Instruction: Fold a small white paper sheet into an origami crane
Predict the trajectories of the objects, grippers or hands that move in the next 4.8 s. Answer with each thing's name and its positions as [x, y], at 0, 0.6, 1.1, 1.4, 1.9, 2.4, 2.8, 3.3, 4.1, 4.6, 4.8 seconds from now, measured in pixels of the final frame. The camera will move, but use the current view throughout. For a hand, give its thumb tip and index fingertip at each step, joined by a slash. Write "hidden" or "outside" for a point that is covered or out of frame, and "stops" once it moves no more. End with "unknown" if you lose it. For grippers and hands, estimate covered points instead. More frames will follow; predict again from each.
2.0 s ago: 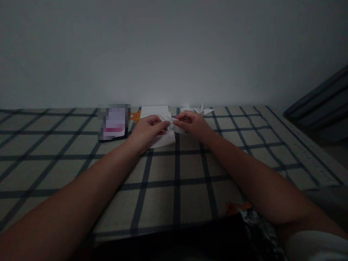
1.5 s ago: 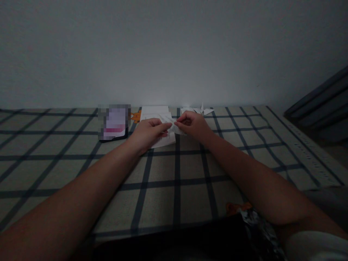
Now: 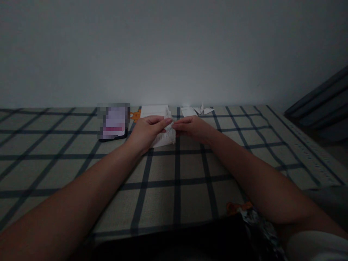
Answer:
left hand: [174, 120]/[171, 124] [173, 123]/[167, 130] [174, 125]/[168, 130] [174, 127]/[168, 132] [175, 123]/[170, 128] [174, 125]/[170, 132] [173, 130]/[170, 132] [173, 130]/[169, 132] [174, 126]/[169, 131] [174, 129]/[170, 132] [174, 129]/[169, 133]

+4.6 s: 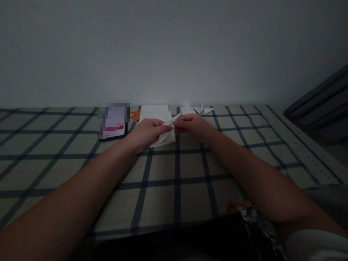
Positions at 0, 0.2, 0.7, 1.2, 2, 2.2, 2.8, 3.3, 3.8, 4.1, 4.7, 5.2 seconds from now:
partly folded white origami paper: [171, 125] [170, 125] [171, 125] [170, 126] [171, 124] [170, 125] [170, 128] [170, 131] [169, 131] [169, 132] [170, 130] [171, 129]

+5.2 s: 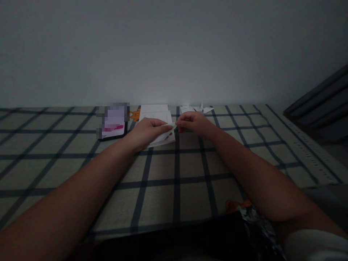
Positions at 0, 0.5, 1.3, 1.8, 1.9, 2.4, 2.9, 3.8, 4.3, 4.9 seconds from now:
partly folded white origami paper: [171, 128] [172, 125] [171, 117] [169, 121] [168, 122] [168, 122] [168, 122] [173, 121] [171, 118] [171, 118]
left hand: [174, 127]/[171, 134] [173, 122]/[172, 127] [168, 116]/[168, 120] [174, 121]/[168, 128] [174, 120]/[167, 128] [173, 124]/[169, 128] [174, 124]/[169, 128] [175, 122]/[173, 122] [171, 122]/[167, 121] [174, 122]/[170, 126]
right hand: [175, 124]/[178, 127] [175, 122]/[179, 127] [173, 121]/[174, 119] [172, 124]/[173, 126] [173, 122]/[173, 127] [171, 125]/[174, 131] [172, 129]/[174, 132] [173, 125]/[177, 125] [174, 119]/[175, 114] [173, 121]/[172, 115]

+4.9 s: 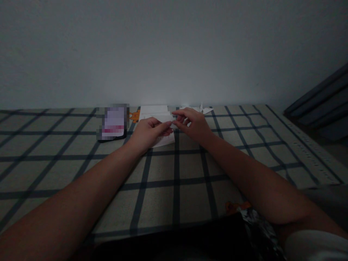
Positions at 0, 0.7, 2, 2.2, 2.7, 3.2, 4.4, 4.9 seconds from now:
partly folded white origami paper: [170, 120] [170, 120] [171, 122] [171, 122] [174, 125] [173, 126] [174, 118] [168, 123]
left hand: [174, 123]/[170, 127] [171, 123]/[167, 128] [171, 122]/[168, 134] [171, 119]/[170, 132] [168, 118]/[168, 122] [163, 119]/[166, 125] [175, 125]/[170, 131] [168, 122]/[163, 127]
right hand: [172, 123]/[172, 116] [173, 124]/[168, 115] [172, 125]/[170, 119] [172, 124]/[173, 125] [176, 124]/[174, 125] [173, 123]/[173, 127] [172, 121]/[176, 121] [171, 130]/[169, 123]

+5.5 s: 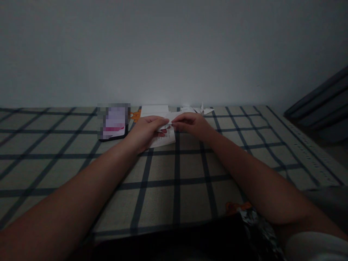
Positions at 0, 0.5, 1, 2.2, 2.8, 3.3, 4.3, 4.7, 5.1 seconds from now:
right hand: [173, 126]/[172, 125] [173, 120]/[175, 121] [174, 125]/[174, 122] [175, 125]/[176, 126] [175, 122]/[176, 124] [173, 121]/[175, 118] [174, 122]/[174, 124] [174, 118]/[177, 125] [172, 125]/[176, 129]

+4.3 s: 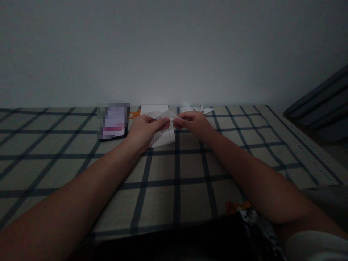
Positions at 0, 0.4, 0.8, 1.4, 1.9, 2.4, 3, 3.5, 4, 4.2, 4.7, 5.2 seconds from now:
partly folded white origami paper: [167, 116] [168, 114] [169, 116] [174, 122] [174, 122] [173, 121] [172, 119] [170, 121] [172, 122] [171, 122] [173, 123] [176, 122]
left hand: [171, 120]/[169, 120] [172, 120]/[170, 121] [171, 121]/[167, 123] [173, 124]/[171, 129] [173, 125]/[170, 129] [175, 126]/[171, 128] [170, 121]/[167, 123] [169, 118]/[167, 124] [173, 121]/[170, 124] [171, 120]/[168, 122] [173, 123]/[171, 126] [173, 120]/[175, 123]
right hand: [174, 121]/[174, 123] [174, 118]/[176, 124] [172, 124]/[175, 129] [174, 122]/[176, 126] [174, 124]/[175, 125] [174, 122]/[176, 125] [176, 116]/[174, 115] [174, 122]/[176, 124] [176, 120]/[180, 121] [175, 118]/[180, 120] [173, 122]/[173, 123] [175, 120]/[174, 122]

